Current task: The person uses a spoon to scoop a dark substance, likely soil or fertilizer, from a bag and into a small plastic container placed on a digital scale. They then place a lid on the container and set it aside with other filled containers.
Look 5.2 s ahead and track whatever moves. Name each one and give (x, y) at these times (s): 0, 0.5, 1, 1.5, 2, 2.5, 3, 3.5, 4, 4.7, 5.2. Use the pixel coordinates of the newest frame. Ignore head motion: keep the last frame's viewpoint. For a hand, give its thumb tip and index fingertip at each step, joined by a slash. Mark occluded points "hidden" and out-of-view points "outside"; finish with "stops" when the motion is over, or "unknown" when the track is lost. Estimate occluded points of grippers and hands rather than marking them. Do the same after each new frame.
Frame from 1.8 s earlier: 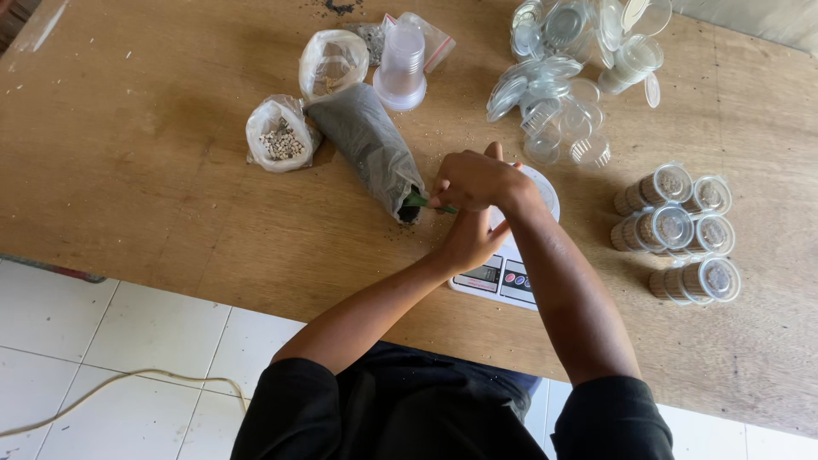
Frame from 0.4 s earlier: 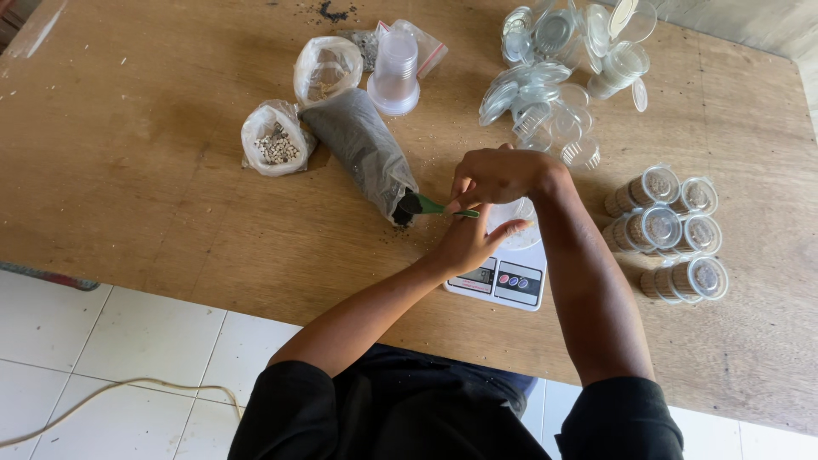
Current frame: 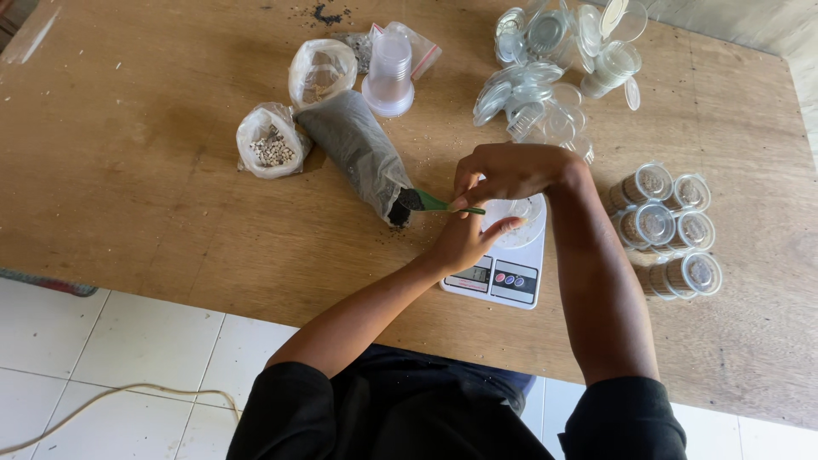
green plastic spoon: (438, 204) (494, 185) (548, 199) (535, 207) (530, 201) (537, 197) (539, 194) (540, 197) (540, 195) (558, 159) (482, 181)
left hand: (524, 209)/(504, 170) (513, 200)/(497, 150) (506, 195)/(498, 147) (507, 195)/(499, 145) (507, 198)/(498, 145) (507, 198)/(498, 146) (509, 198)/(494, 142) (507, 197)/(488, 139) (517, 207)/(480, 131) (496, 197)/(490, 146) (413, 211)/(400, 144)
right hand: (451, 203)/(461, 211) (513, 191)/(516, 197) (568, 210)/(562, 214) (548, 215)/(544, 221) (549, 207)/(546, 210) (551, 200)/(548, 200) (551, 203)/(561, 210) (552, 202)/(565, 211) (551, 200)/(555, 205) (582, 184)/(576, 183) (496, 216)/(483, 199)

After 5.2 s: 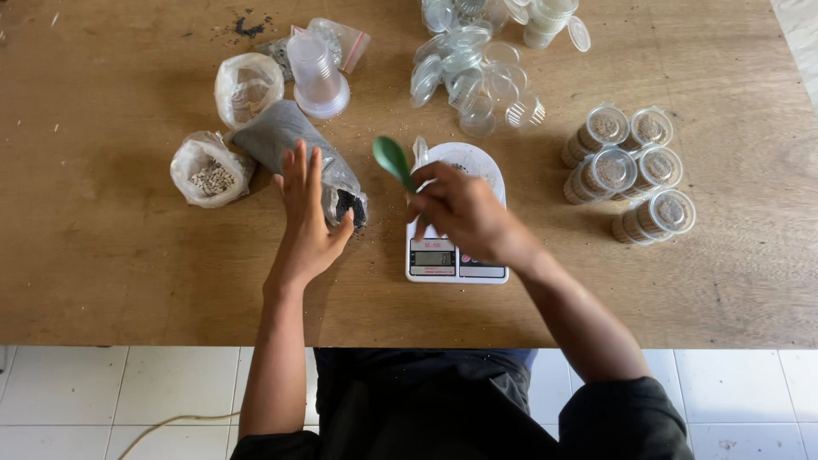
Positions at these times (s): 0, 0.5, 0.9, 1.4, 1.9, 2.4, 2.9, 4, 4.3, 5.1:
green plastic spoon: (401, 171) (358, 197) (355, 193) (361, 170) (360, 184) (365, 186) (375, 215) (370, 231) (361, 229) (356, 216)
plastic bag of dark granules: (302, 147) (302, 147) (293, 159) (286, 153) (292, 160) stops
left hand: (351, 214)/(317, 150) (341, 224)/(291, 162) (340, 226)/(332, 250) (313, 212)/(322, 224) (335, 224)/(335, 240) (338, 245)/(326, 241) (290, 168)/(293, 153) (333, 150)/(324, 117) (331, 152)/(324, 120) (331, 151)/(321, 124)
right hand: (423, 204)/(408, 189) (377, 212)/(373, 197) (362, 203)/(377, 217) (364, 177)/(372, 195) (368, 188)/(380, 203) (367, 201)/(376, 189) (391, 222)/(390, 216) (382, 234)/(394, 243) (375, 232)/(387, 244) (372, 219)/(377, 236)

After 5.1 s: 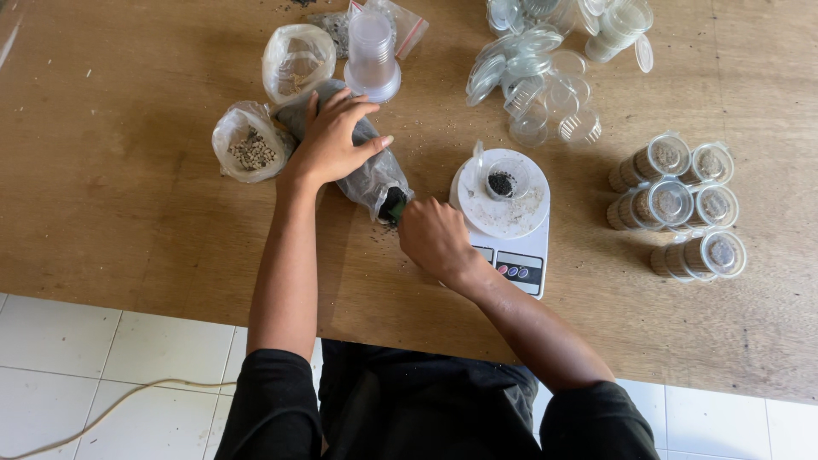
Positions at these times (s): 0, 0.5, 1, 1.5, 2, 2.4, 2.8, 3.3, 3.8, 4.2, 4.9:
green plastic spoon: (400, 211) (403, 210) (406, 210) (409, 213) (414, 218) (434, 222) (501, 210) (540, 190) (532, 183) (542, 179) (549, 171)
left hand: (389, 140)/(380, 110) (404, 142)/(384, 109) (397, 138)/(390, 136) (391, 130)/(388, 129) (395, 129)/(393, 126) (422, 134)/(418, 127) (445, 141)/(446, 131) (436, 144)/(436, 130) (423, 130)/(428, 118) (406, 119)/(410, 112) (395, 113)/(391, 127)
right hand: (416, 216)/(418, 234) (412, 212)/(421, 225) (416, 210)/(431, 228) (420, 212)/(434, 234) (427, 220)/(435, 238) (446, 221)/(464, 246) (517, 218)/(512, 234) (554, 199)/(547, 208) (547, 186)/(547, 196) (555, 183)/(556, 194) (567, 172)/(568, 190)

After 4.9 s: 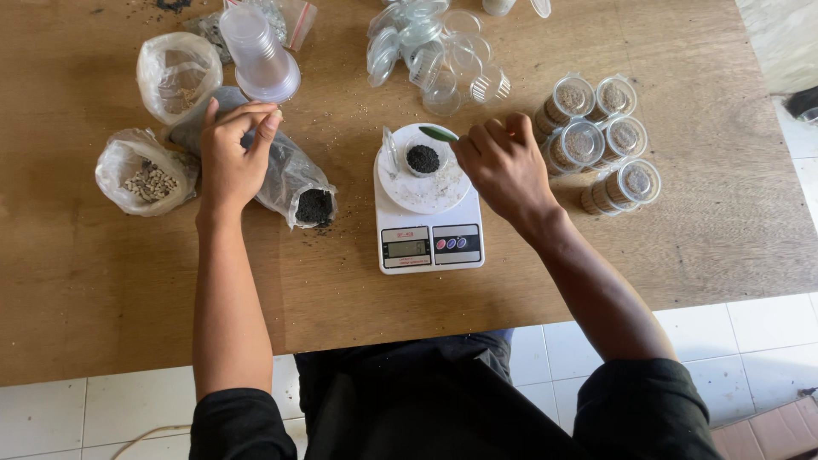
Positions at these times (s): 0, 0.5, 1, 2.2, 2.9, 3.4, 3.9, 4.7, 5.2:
green plastic spoon: (449, 138) (399, 211) (332, 219) (318, 207) (317, 213) (328, 215) (393, 181) (442, 159) (440, 159)
left hand: (278, 111)/(282, 125) (273, 115)/(278, 120) (273, 121)/(273, 126) (261, 120)/(266, 124) (265, 122)/(267, 124) (270, 121)/(273, 120) (273, 120)/(273, 118) stops
right hand: (466, 136)/(471, 153) (417, 214)/(420, 223) (345, 223)/(364, 230) (323, 202)/(351, 224) (327, 207)/(360, 220) (346, 212)/(369, 231) (411, 183)/(418, 200) (453, 157)/(452, 169) (455, 157)/(460, 166)

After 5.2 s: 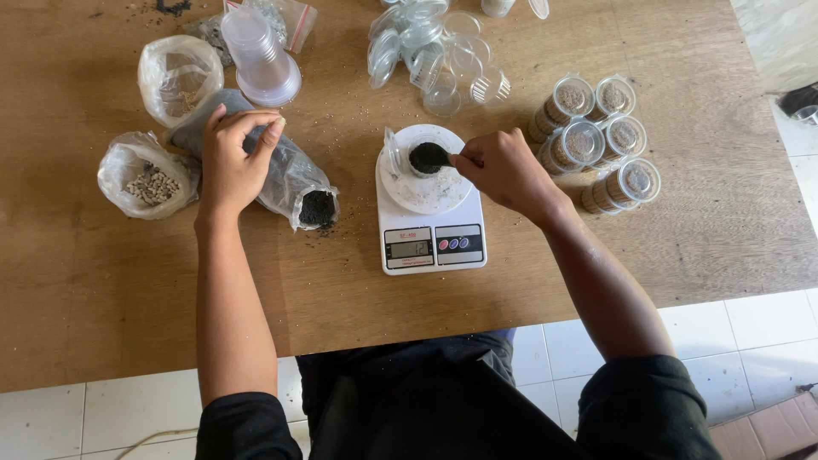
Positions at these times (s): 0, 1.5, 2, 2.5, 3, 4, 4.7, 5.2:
green plastic spoon: (445, 160) (442, 160) (448, 148) (388, 221) (338, 220) (320, 207) (326, 206) (326, 206)
right hand: (460, 158)/(464, 167) (470, 139)/(473, 163) (468, 138)/(470, 154) (397, 221)/(404, 227) (358, 227)/(366, 230) (326, 207)/(341, 222) (335, 205)/(353, 220) (335, 204)/(357, 220)

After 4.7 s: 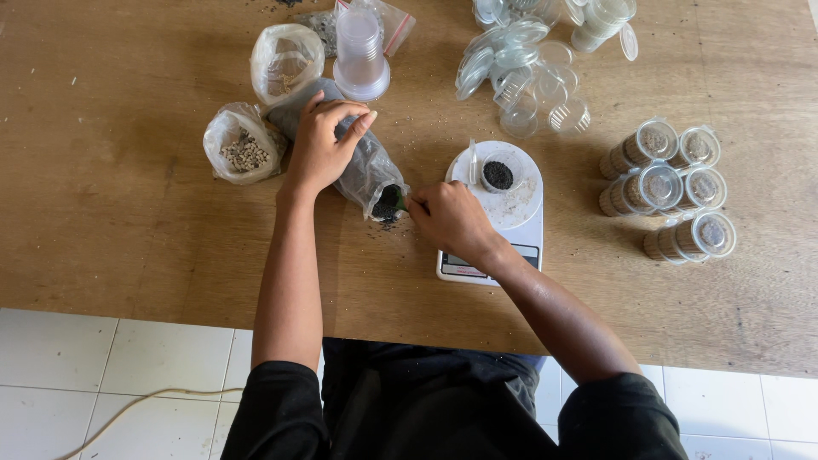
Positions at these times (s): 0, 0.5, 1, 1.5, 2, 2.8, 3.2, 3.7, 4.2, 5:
green plastic spoon: (401, 201) (403, 200) (427, 219) (522, 186) (528, 181) (530, 173) (534, 169) (539, 163) (523, 178) (506, 204)
right hand: (410, 201)/(423, 219) (411, 200)/(428, 220) (444, 221)/(451, 236) (541, 194)/(538, 204) (545, 184)/(544, 194) (546, 177)/(545, 185) (547, 172)/(553, 183) (558, 162)/(558, 177) (544, 170)/(547, 186) (517, 208)/(521, 219)

